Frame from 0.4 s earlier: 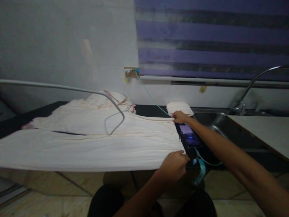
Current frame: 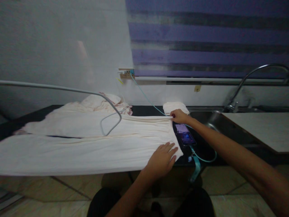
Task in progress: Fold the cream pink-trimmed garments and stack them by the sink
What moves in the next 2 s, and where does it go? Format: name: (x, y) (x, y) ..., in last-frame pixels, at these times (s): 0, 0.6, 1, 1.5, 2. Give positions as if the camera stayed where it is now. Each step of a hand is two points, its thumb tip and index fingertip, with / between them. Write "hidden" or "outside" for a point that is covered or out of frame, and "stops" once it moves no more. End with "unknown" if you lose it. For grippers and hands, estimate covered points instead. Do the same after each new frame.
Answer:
cream pink-trimmed pants: (102, 143) (101, 149) stops
left hand: (176, 158)/(179, 150) (176, 160)/(180, 150) (176, 160)/(176, 159) (173, 156)/(173, 155) (173, 167)/(179, 161)
right hand: (173, 119)/(171, 118) (185, 148)/(179, 149) (187, 157)/(180, 156) (182, 159)/(180, 158) (166, 139)/(173, 152)

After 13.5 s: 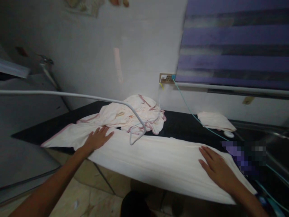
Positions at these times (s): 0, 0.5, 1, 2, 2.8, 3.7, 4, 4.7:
cream pink-trimmed pants: (144, 158) (129, 151) (146, 154) (152, 156) (150, 156) (153, 157) (154, 157) (131, 153)
left hand: (110, 137)/(111, 133) (153, 142)/(151, 131) (232, 153)/(223, 149) (232, 155)/(229, 151) (230, 163)/(222, 159) unknown
right hand: (201, 162)/(199, 150) (205, 159)/(200, 148) (243, 183)/(242, 177) (245, 184)/(239, 174) (235, 178)/(232, 175) (252, 177)/(245, 175) (244, 176)/(235, 172) (197, 163)/(192, 159)

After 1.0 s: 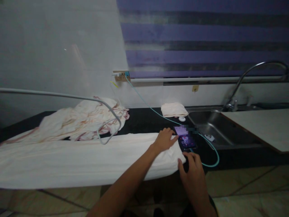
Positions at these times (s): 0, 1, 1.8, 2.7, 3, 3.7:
cream pink-trimmed pants: (88, 162) (93, 162) (90, 162) (85, 163) (83, 163) (58, 167)
left hand: (178, 137)/(175, 134) (176, 138)/(176, 136) (177, 145)/(173, 143) unknown
right hand: (180, 159)/(182, 154) (182, 159)/(181, 152) (174, 157)/(174, 155) (182, 152)/(180, 153) (177, 154)/(174, 152) (142, 155)/(139, 152)

